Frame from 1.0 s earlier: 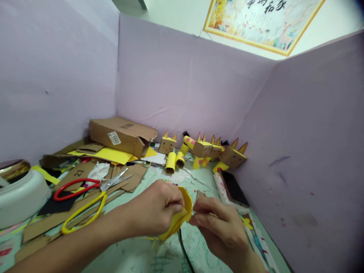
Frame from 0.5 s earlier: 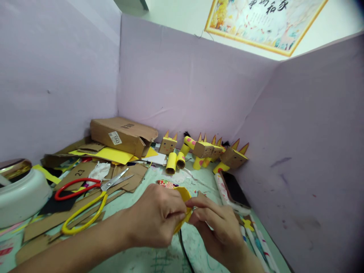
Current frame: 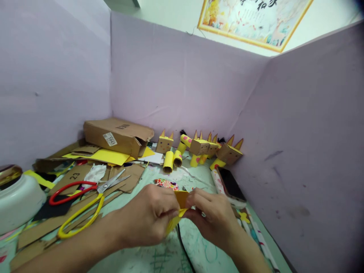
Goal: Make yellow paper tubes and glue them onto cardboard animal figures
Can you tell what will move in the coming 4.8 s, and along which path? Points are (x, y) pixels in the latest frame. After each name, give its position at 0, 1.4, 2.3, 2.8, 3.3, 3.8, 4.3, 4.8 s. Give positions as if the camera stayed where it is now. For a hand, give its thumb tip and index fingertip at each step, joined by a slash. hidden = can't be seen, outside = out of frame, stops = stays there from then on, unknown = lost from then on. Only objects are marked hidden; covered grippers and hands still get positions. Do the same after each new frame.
long yellow paper tube: (178, 211) (171, 202) (139, 183) (129, 176) (149, 192) stops
floral hot glue gun: (167, 184) (167, 184) (167, 192) (181, 187) (173, 213) (167, 216) (169, 215) (172, 214)
left hand: (176, 209)/(175, 227) (147, 196)/(146, 198) (118, 186)/(120, 184) (109, 182)/(109, 180) (130, 195)/(136, 197) (134, 196)/(139, 199) stops
right hand: (182, 209)/(189, 212) (190, 201)/(189, 215) (163, 197)/(173, 204) (170, 203)/(173, 198) (169, 230)/(167, 219) (164, 233)/(161, 227) (165, 231)/(163, 232) (167, 228)/(165, 226)

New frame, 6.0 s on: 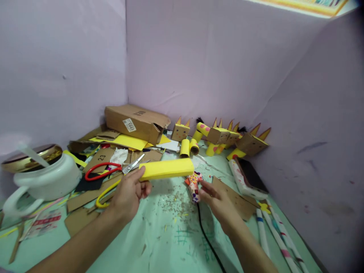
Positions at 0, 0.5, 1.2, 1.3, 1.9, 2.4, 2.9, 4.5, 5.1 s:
long yellow paper tube: (167, 169) (188, 193) (186, 200) (185, 200) (186, 203) (184, 196) (183, 196) (181, 191) (161, 168)
left hand: (148, 168)/(147, 170) (171, 185)/(169, 197) (177, 202)/(174, 202) (178, 202)/(174, 202) (175, 202)/(174, 199) (174, 199)/(173, 196) (175, 197)/(174, 196) (175, 198)/(169, 196) (154, 173)/(140, 181)
right hand: (199, 185)/(199, 180) (204, 197)/(205, 181) (199, 206)/(200, 183) (199, 206)/(200, 183) (201, 209)/(202, 189) (203, 208)/(203, 188) (202, 200)/(202, 184) (212, 197)/(215, 185) (192, 188)/(195, 192)

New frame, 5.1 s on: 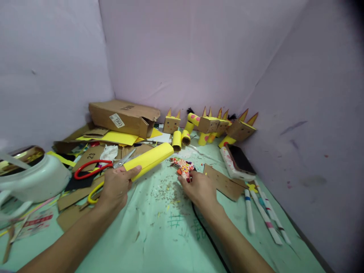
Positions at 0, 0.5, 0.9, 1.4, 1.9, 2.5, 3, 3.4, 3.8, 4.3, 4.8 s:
long yellow paper tube: (148, 161) (154, 166) (159, 170) (162, 170) (161, 170) (162, 171) (162, 171) (160, 170) (161, 170) (160, 170) (163, 172)
floral hot glue gun: (184, 168) (203, 161) (193, 186) (177, 204) (180, 197) (177, 200) (177, 199) (195, 185) (187, 190) (173, 207) (168, 209)
right hand: (183, 177)/(187, 180) (191, 177)/(193, 174) (189, 201)/(186, 199) (183, 212)/(179, 203) (190, 206)/(185, 195) (188, 211)/(182, 198) (189, 209)/(184, 197) (203, 199)/(199, 189) (198, 200)/(193, 190) (185, 214)/(179, 203) (182, 216)/(175, 205)

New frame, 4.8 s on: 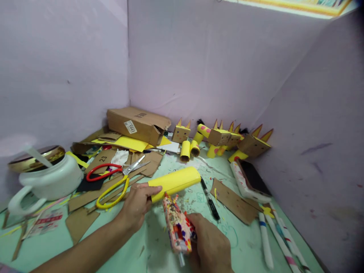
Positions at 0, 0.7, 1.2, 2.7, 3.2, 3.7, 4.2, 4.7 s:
long yellow paper tube: (173, 183) (174, 184) hidden (177, 185) (167, 179) (164, 177) (168, 179) (168, 178)
floral hot glue gun: (177, 224) (180, 221) (182, 221) (182, 223) (200, 210) (216, 176) (196, 194) (193, 200)
right hand: (191, 234)/(184, 221) (195, 230)/(192, 207) (194, 229)/(188, 211) (192, 231)/(189, 217) (201, 221)/(200, 201) (210, 184)/(211, 184) (194, 207)/(196, 211) (192, 214)/(191, 217)

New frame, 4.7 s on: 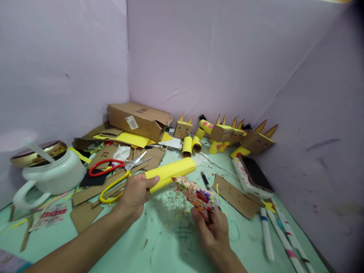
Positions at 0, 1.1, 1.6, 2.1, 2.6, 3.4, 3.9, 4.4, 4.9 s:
long yellow paper tube: (170, 174) (171, 174) (168, 173) (176, 177) (188, 203) (172, 229) (176, 222) (179, 200) (202, 207)
floral hot glue gun: (196, 195) (193, 194) (209, 182) (200, 190) stops
left hand: (163, 178)/(153, 182) (164, 178)/(154, 182) (159, 176)/(149, 181) (162, 181)/(150, 185) (163, 210)/(167, 218) (140, 241)/(141, 244) (152, 220)/(141, 229) (169, 175)/(159, 185) (207, 164)/(197, 174)
right hand: (194, 209)/(194, 212) (192, 207)/(189, 196) (203, 194)/(202, 193) (206, 195)/(206, 197) (208, 217)/(211, 190) (207, 258)/(201, 210) (213, 257)/(201, 205) (235, 202)/(226, 191) (206, 198)/(191, 182)

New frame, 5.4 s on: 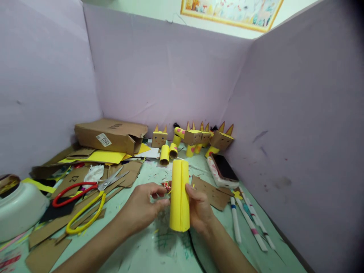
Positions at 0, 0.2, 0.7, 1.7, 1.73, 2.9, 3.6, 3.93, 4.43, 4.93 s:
long yellow paper tube: (180, 196) (178, 197) (176, 196) (183, 183) (182, 183) (170, 180) (175, 175) (181, 170) (170, 179) hidden
thin yellow paper scrap: (169, 191) (167, 191) (121, 167) hidden hidden hidden hidden hidden hidden hidden
left hand: (168, 200)/(170, 199) (165, 196)/(162, 204) (124, 168)/(123, 168) (169, 197)/(168, 201) (167, 196)/(165, 202) (157, 183)/(153, 193) (167, 193)/(166, 176) (123, 162)/(119, 158) (169, 190)/(168, 198) (138, 172)/(131, 181)
right hand: (185, 183)/(174, 182) (180, 187)/(174, 185) (178, 188)/(174, 181) (190, 193)/(187, 177) (189, 193)/(188, 177) (183, 184)/(180, 190) (187, 182)/(184, 185) (190, 179)/(189, 181) (176, 190)/(173, 192) unknown

